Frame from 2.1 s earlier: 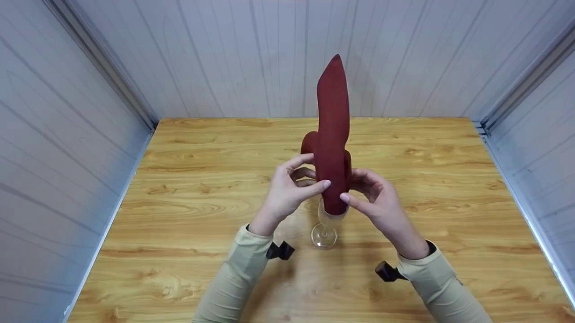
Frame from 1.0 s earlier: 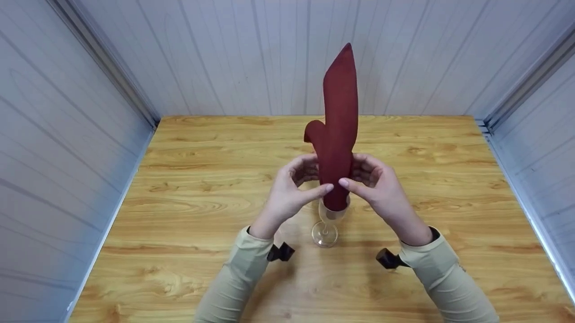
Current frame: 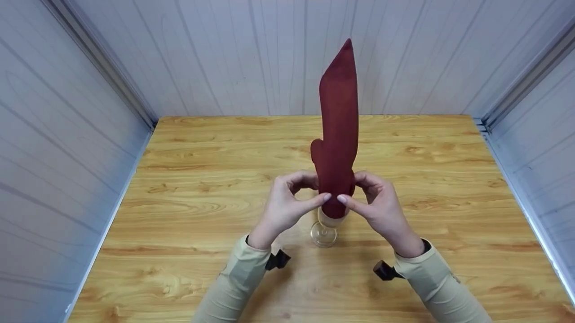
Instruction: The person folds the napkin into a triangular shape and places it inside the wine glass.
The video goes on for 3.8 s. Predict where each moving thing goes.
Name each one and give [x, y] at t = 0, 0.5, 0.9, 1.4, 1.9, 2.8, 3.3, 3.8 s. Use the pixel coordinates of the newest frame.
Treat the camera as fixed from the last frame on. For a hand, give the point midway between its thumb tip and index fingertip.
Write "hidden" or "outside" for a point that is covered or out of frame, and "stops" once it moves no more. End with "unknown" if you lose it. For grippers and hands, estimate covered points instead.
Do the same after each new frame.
dark red cloth napkin: [338, 148] [340, 150] [340, 153] [338, 156] [336, 161] [334, 133] stops
clear wine glass: [329, 220] [329, 220] [329, 220] [329, 220] [328, 215] [325, 184] stops
left hand: [324, 187] [325, 189] [326, 187] [324, 191] [321, 186] [318, 153] stops
right hand: [338, 188] [338, 191] [337, 186] [337, 192] [338, 193] [333, 160] [343, 152] [366, 114]

